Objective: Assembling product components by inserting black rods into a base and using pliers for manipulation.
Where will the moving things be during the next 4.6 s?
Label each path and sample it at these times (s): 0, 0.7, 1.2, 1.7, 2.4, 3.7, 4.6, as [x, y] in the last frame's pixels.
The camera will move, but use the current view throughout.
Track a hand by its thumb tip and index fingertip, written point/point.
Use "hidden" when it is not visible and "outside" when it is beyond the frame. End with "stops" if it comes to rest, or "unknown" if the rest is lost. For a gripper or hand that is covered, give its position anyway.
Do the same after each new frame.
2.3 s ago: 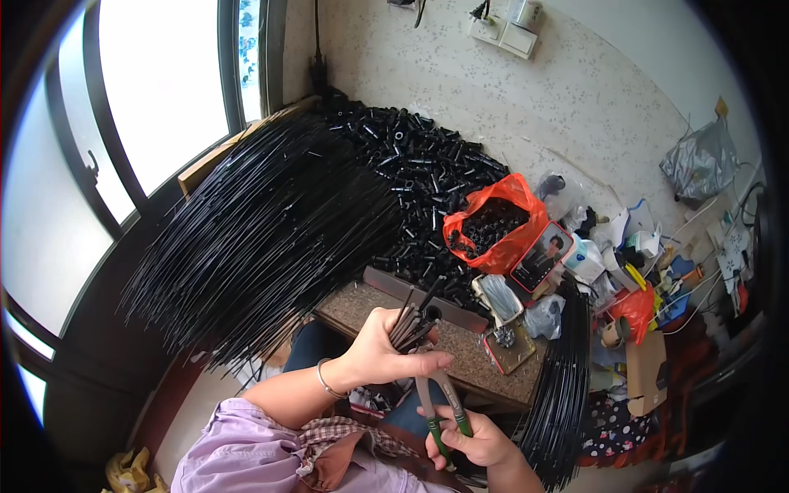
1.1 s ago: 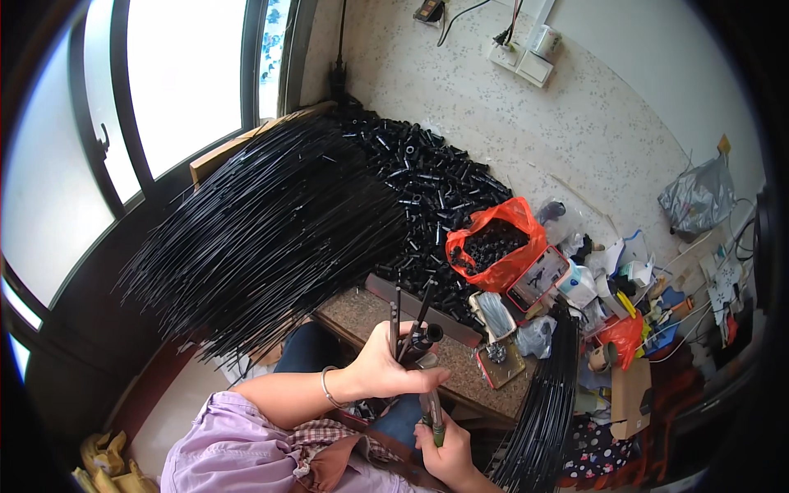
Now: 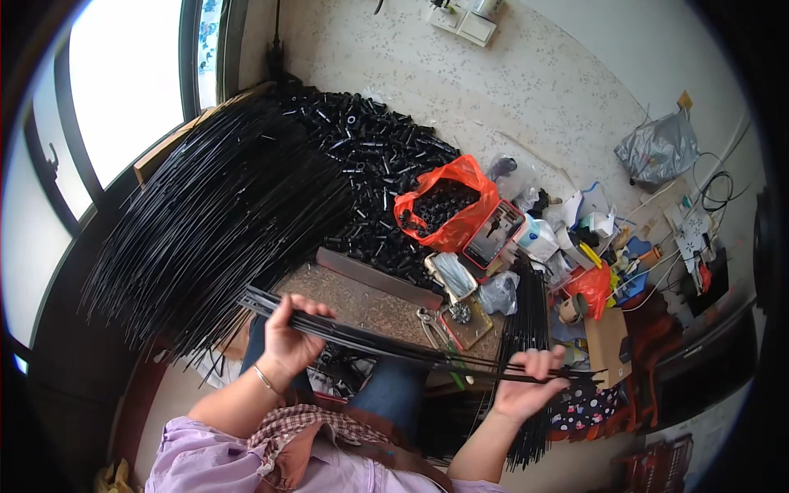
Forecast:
black umbrella rib assembly: [401, 350] [419, 335] [428, 322] [429, 334] [394, 340] [399, 337] [412, 338]
small black plastic hub: hidden hidden [415, 262] [423, 268] [420, 321] [414, 317] [426, 330]
left hand: [280, 295]/[296, 308] [416, 352]/[415, 326] [409, 267]/[417, 259] [417, 266]/[422, 258] [403, 340]/[407, 321] [402, 311]/[415, 304] [402, 339]/[398, 327]
right hand: [560, 386]/[552, 343] [425, 342]/[428, 330] [471, 318]/[461, 313] [469, 319]/[465, 313] [417, 332]/[415, 320] [418, 335]/[422, 324] [426, 339]/[425, 320]

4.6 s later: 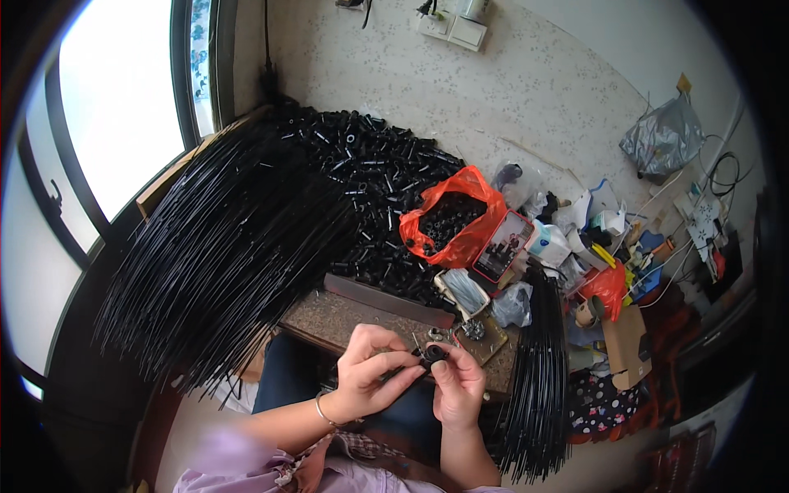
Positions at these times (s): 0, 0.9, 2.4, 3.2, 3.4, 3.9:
green-handled pliers: [446, 339] [446, 339] [453, 359] [402, 386] [394, 405] [394, 396]
black umbrella rib assembly: [422, 362] [401, 387] [374, 368] [348, 353] [359, 347] [363, 347]
small black plastic hub: [435, 354] [404, 374] [367, 355] [347, 336] [356, 335] [361, 335]
left hand: [410, 364]/[406, 353] [398, 384]/[420, 373] [395, 375]/[384, 373] [344, 319]/[385, 319] [370, 334]/[399, 323] [404, 380]/[401, 333]
right hand: [436, 362]/[435, 342] [404, 388]/[425, 344] [453, 394]/[459, 375] [434, 428]/[430, 419] [415, 438]/[393, 429] [395, 440]/[388, 421]

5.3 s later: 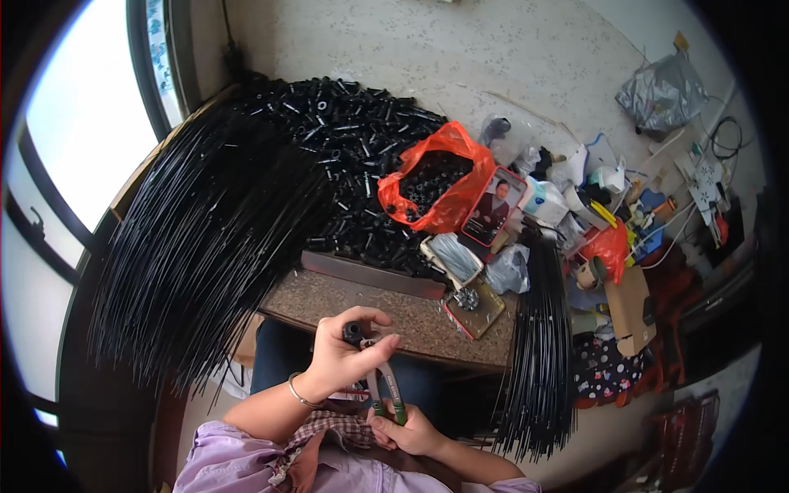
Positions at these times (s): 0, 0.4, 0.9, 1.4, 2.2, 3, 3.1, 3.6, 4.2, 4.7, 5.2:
green-handled pliers: [383, 385] [457, 284] [461, 275] [509, 334] [500, 390] [399, 392] [402, 385] [390, 383] [387, 384] [400, 318] [403, 321]
black umbrella rib assembly: [354, 341] [361, 341] [357, 335] [404, 360] [386, 376] [343, 343] [345, 342] [325, 338] [338, 341] [328, 356] [435, 291]
small black plastic hub: [353, 332] [360, 336] [357, 330] [405, 354] [386, 371] [341, 337] [343, 335] [323, 331] [337, 335] [328, 351] [361, 109]
left hand: [397, 339]/[389, 321] [405, 352]/[398, 311] [402, 345]/[396, 312] [449, 378]/[439, 316] [421, 405]/[425, 327] [387, 359]/[380, 333] [384, 351]/[374, 333] [373, 354]/[365, 327] [381, 349]/[368, 318] [365, 367]/[372, 326] [381, 215]/[444, 155]
right hand: [373, 417]/[371, 419] [466, 315]/[476, 305] [468, 303]/[477, 299] [428, 362]/[447, 348] [388, 380]/[430, 358] [410, 422]/[390, 398] [410, 415]/[399, 389] [390, 404]/[391, 373] [382, 408]/[381, 385] [400, 339]/[421, 329] [454, 399]/[462, 356]

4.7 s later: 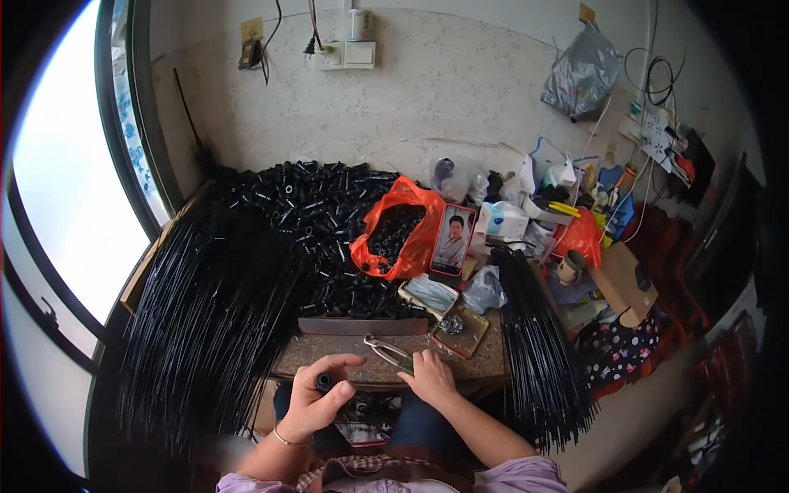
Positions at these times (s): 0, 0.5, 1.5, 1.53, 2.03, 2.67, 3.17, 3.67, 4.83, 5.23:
black umbrella rib assembly: [325, 385] [394, 316] [526, 345] [527, 345] hidden hidden hidden hidden hidden hidden
small black plastic hub: [324, 381] [303, 199] hidden hidden hidden hidden hidden hidden hidden hidden
large bundle of black rib assemblies: [538, 348] [538, 348] [526, 350] [527, 351] [616, 201] [656, 253] [690, 371] [549, 426] [509, 443] [504, 428]
left hand: [354, 387]/[356, 357] [316, 266]/[363, 217] [537, 368]/[503, 361] [537, 370]/[505, 360] [586, 297]/[576, 240] [658, 277]/[660, 199] [701, 380]/[712, 314] [531, 441]/[541, 408] [517, 448]/[522, 426] [510, 434]/[509, 415]
right hand: [400, 375]/[417, 362] [452, 409]/[451, 371] [536, 366]/[530, 368] [536, 367]/[532, 367] [586, 294]/[593, 263] [674, 251]/[680, 209] [729, 354]/[745, 314] [553, 440]/[569, 428] [509, 416]/[515, 410] [516, 413]/[517, 390]

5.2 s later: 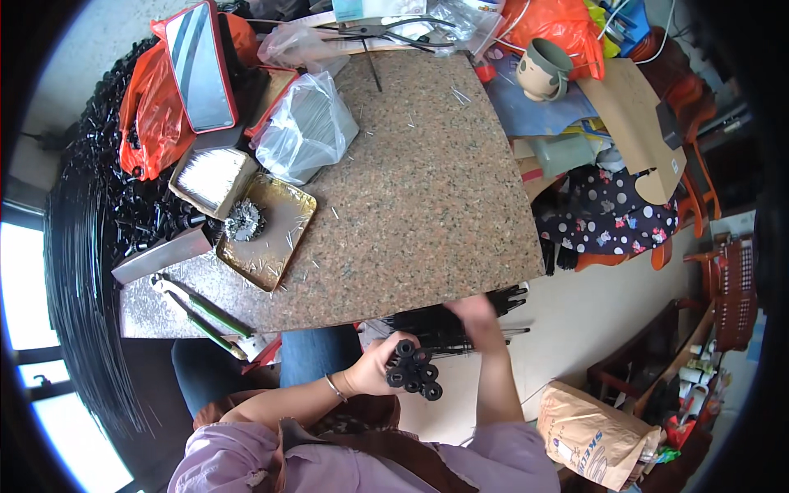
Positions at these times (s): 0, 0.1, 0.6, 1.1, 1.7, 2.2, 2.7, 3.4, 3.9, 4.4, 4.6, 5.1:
large bundle of black rib assemblies: [412, 367] [428, 374] [465, 328] [449, 311] [441, 318] stops
black umbrella rib assembly: hidden hidden [391, 377] [379, 389] [363, 384] [452, 142] [425, 204] stops
handful of thin black rods: hidden hidden hidden hidden hidden hidden [78, 298] [75, 287] [65, 290] hidden [22, 237] [57, 254]
left hand: [414, 385]/[415, 350] [423, 388]/[429, 354] [410, 379]/[414, 357] [393, 388]/[398, 372] [324, 471]/[341, 380] [233, 427]/[238, 400] [91, 311]/[91, 306] [86, 303]/[80, 306] [71, 300]/[68, 306] unknown
right hand: [444, 328]/[447, 288] [407, 403]/[420, 326] [445, 330]/[470, 301] [466, 255]/[480, 238] [428, 381]/[439, 359] [490, 226]/[514, 203] [212, 320]/[196, 303] [227, 313]/[211, 290] [225, 315]/[207, 290] [230, 306]/[215, 286] [249, 310]/[234, 287] [126, 352]/[128, 340]

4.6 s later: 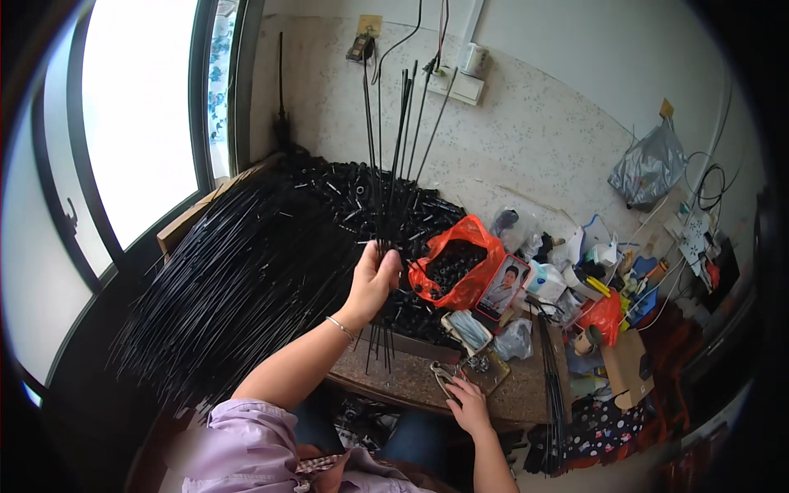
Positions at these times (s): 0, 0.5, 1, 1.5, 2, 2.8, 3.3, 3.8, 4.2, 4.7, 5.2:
handful of thin black rods: [386, 234] [413, 289] [410, 294] [409, 290] [415, 385] [399, 363] [401, 364] [400, 355] [412, 338] [413, 338] [405, 338]
short metal wire: hidden hidden hidden hidden hidden hidden hidden hidden hidden [466, 330] [441, 359]
left hand: [395, 251]/[394, 258] [428, 309]/[435, 303] [375, 281]/[384, 290] [424, 291]/[435, 297] [410, 421]/[423, 416] [388, 416]/[413, 407] [388, 418]/[408, 409] [395, 404]/[409, 390] [425, 386]/[436, 380] [428, 379]/[441, 370] [432, 369]/[437, 362]
right hand: [449, 402]/[449, 387] [416, 380]/[412, 374] [444, 363]/[438, 364] [403, 383]/[405, 368] [450, 346]/[406, 355] [459, 344]/[434, 348] [435, 345]/[421, 349] [400, 388]/[400, 368] [440, 334]/[426, 316] [465, 334]/[467, 334] [454, 372]/[449, 359]

